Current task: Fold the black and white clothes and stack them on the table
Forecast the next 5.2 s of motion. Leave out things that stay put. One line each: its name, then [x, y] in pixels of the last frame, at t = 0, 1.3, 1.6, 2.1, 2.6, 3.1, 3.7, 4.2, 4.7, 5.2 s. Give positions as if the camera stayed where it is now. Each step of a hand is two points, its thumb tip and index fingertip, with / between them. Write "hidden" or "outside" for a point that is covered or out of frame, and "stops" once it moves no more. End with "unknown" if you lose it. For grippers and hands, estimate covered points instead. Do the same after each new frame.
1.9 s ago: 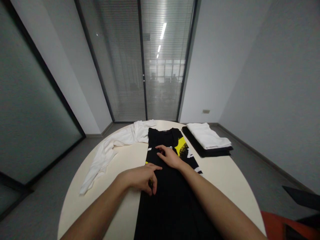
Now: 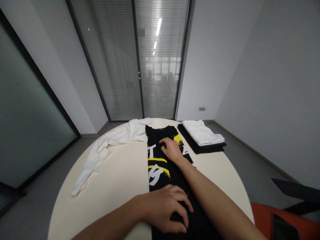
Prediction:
left hand: [186, 236]/[185, 230] [178, 192]/[180, 179] [166, 175]/[166, 161] [160, 164]/[158, 152] stops
right hand: [164, 146]/[160, 144] [163, 144]/[161, 141] [162, 145]/[160, 142] [157, 140]/[159, 138] [150, 129]/[152, 125] [151, 123]/[152, 123] [157, 128]/[158, 128] [156, 130]/[155, 125] [164, 132]/[162, 129] [153, 138]/[153, 134]

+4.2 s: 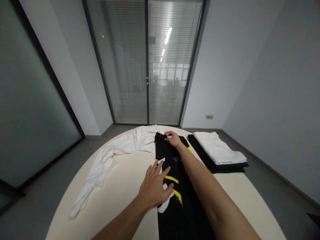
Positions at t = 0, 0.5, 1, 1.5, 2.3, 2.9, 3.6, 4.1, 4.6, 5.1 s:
black T-shirt with yellow and white print: [183, 192] [185, 193] [185, 193] [186, 194] [186, 195] [187, 201] [187, 200] [185, 197] stops
right hand: [165, 140]/[164, 134] [174, 144]/[171, 140] [161, 150]/[161, 145] [179, 163]/[179, 160] [183, 181]/[180, 163] [187, 174]/[181, 164] [186, 178]/[182, 165] [187, 175]/[181, 163] [187, 175]/[181, 164] [177, 166]/[175, 157]

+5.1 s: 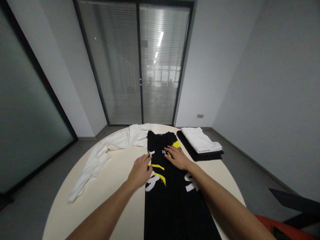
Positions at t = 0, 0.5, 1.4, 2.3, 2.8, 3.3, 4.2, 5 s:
black T-shirt with yellow and white print: [171, 179] [170, 177] [167, 172] [167, 171] [169, 176] stops
left hand: [150, 165]/[152, 157] [151, 165]/[153, 156] [152, 164]/[152, 154] [152, 166]/[153, 155] [157, 171]/[162, 166] [176, 203]/[181, 204] [178, 203]/[179, 205] [178, 208]/[180, 209]
right hand: [165, 156]/[164, 149] [154, 142]/[156, 137] [158, 137]/[161, 131] [161, 133]/[161, 133] [172, 159]/[167, 158] [173, 161]/[169, 161] [173, 161]/[171, 162] [172, 160]/[169, 160]

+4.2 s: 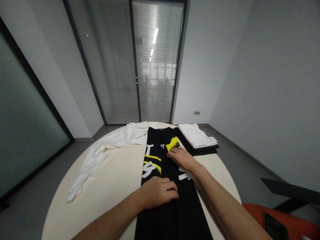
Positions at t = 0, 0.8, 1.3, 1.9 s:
left hand: [175, 196]/[176, 198] [176, 201]/[177, 202] [175, 205]/[178, 204] [179, 226]/[183, 222]

